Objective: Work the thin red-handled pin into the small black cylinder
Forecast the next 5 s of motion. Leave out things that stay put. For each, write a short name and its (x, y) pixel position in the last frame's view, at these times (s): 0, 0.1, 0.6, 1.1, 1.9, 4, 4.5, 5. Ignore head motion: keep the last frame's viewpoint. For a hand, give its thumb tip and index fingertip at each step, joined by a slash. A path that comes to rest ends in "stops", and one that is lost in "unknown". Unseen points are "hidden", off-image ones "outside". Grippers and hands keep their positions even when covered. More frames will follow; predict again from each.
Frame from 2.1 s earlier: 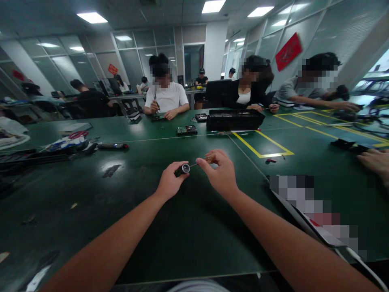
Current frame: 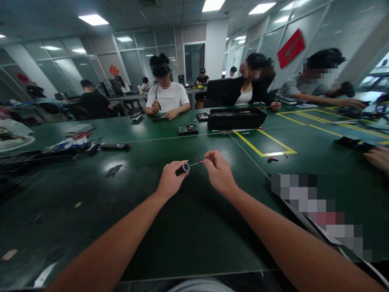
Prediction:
thin red-handled pin: (200, 162) (199, 162) (209, 158) (206, 150) (203, 158) (201, 160) stops
small black cylinder: hidden hidden hidden hidden hidden (27, 200) (28, 200) (73, 184)
left hand: (186, 173)/(189, 162) (187, 173)/(190, 162) (187, 173)/(190, 163) (189, 173)/(193, 163) (190, 169)/(188, 169) (32, 196)/(29, 189) (32, 198)/(29, 191) unknown
right hand: (205, 159)/(203, 158) (204, 157)/(203, 159) (215, 151)/(211, 154) (208, 154)/(206, 146) (196, 168)/(198, 158) (198, 165)/(199, 161) (198, 165)/(199, 161) (196, 169)/(193, 160)

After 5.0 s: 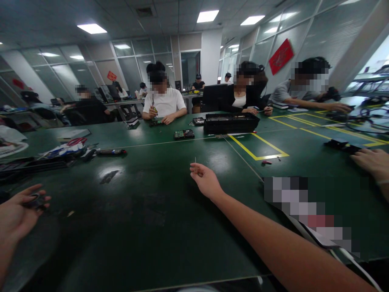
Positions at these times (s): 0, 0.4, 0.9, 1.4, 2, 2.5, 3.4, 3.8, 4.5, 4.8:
thin red-handled pin: (195, 163) (186, 171) (199, 166) (197, 163) (196, 164) (193, 168) (194, 167) (193, 168) stops
small black cylinder: (66, 192) (101, 178) (170, 164) (181, 175) stops
right hand: (191, 173)/(189, 165) (182, 174)/(178, 169) (194, 153)/(198, 161) (200, 155)/(198, 158) (198, 158)/(197, 162) (192, 161)/(202, 171) (199, 161)/(193, 161) (196, 163)/(191, 159) (193, 163)/(192, 161) (191, 163)/(192, 165)

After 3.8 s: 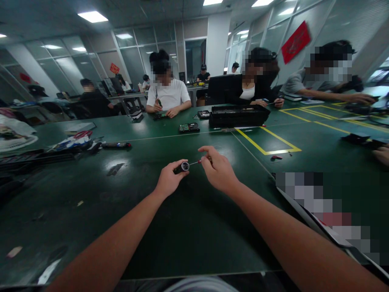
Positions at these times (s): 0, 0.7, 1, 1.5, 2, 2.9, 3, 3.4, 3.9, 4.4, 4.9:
thin red-handled pin: (199, 161) (197, 164) (196, 162) (201, 161) (211, 156) (203, 159) (203, 159) (203, 161) (211, 156) (206, 158) (204, 158)
right hand: (202, 156)/(197, 152) (199, 157)/(198, 155) (197, 156)/(198, 159) (204, 153)/(200, 155) (218, 146)/(214, 152) (207, 150)/(205, 156) (206, 151)/(205, 157) (207, 151)/(202, 155) (218, 146)/(213, 154) (211, 148)/(207, 152) (209, 147)/(206, 154)

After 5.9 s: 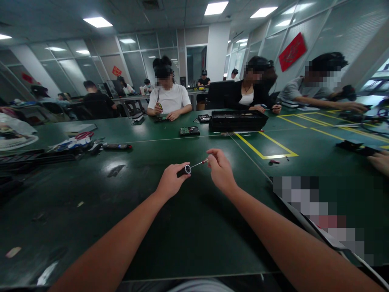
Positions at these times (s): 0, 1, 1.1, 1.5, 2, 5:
thin red-handled pin: (204, 161) (208, 160) (209, 159) (221, 155) (220, 152) (204, 167)
small black cylinder: (185, 170) (187, 172) (187, 172) (181, 166) (198, 174) hidden
left hand: (188, 175)/(190, 163) (190, 177)/(192, 166) (190, 176)/(192, 165) (187, 169)/(186, 160) (203, 180)/(201, 173) unknown
right hand: (209, 154)/(205, 155) (213, 151)/(210, 156) (213, 150)/(210, 155) (214, 149)/(213, 149) (214, 150)/(211, 148) (206, 156)/(206, 164)

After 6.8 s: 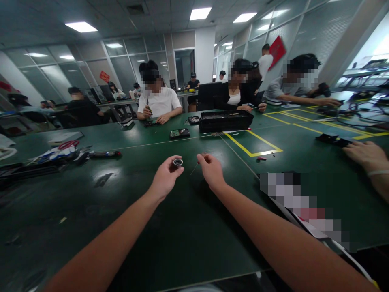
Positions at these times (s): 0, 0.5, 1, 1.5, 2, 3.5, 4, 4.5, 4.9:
thin red-handled pin: (198, 164) (193, 171) (199, 159) (194, 162) (192, 160) (190, 167) (191, 167) (204, 160) (201, 160)
small black cylinder: (176, 164) (185, 174) (182, 172) stops
left hand: (184, 169)/(182, 158) (188, 177)/(191, 166) (186, 175)/(187, 164) stops
right hand: (198, 155)/(198, 161) (190, 158)/(194, 165) (204, 151)/(200, 155) (191, 156)/(201, 164) (184, 155)/(188, 164) (186, 163)/(187, 165) (193, 158)/(190, 160) (210, 149)/(208, 155) (206, 152)/(204, 156)

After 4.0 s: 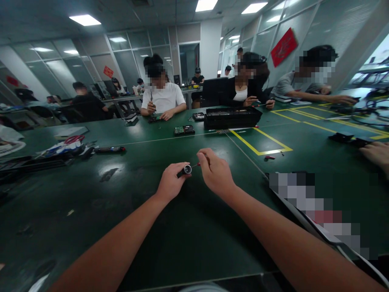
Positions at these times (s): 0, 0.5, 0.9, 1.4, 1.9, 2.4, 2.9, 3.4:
thin red-handled pin: (198, 165) (210, 158) (208, 158) (203, 162) (206, 160) (205, 150) (206, 152) (209, 153)
small round metal insert: hidden hidden hidden (194, 178) (205, 181) (205, 181) (205, 180) hidden
left hand: (189, 174)/(191, 165) (191, 174)/(193, 163) (191, 175)/(193, 164) (192, 177)/(195, 166) (186, 167)/(183, 159) (201, 177)/(198, 176) (206, 181)/(205, 180) (181, 168)/(183, 169)
right hand: (200, 155)/(197, 157) (218, 147)/(215, 153) (214, 149)/(211, 153) (205, 154)/(204, 157) (210, 151)/(209, 153) (207, 151)/(205, 146) (204, 153)/(202, 148) (203, 153)/(202, 154)

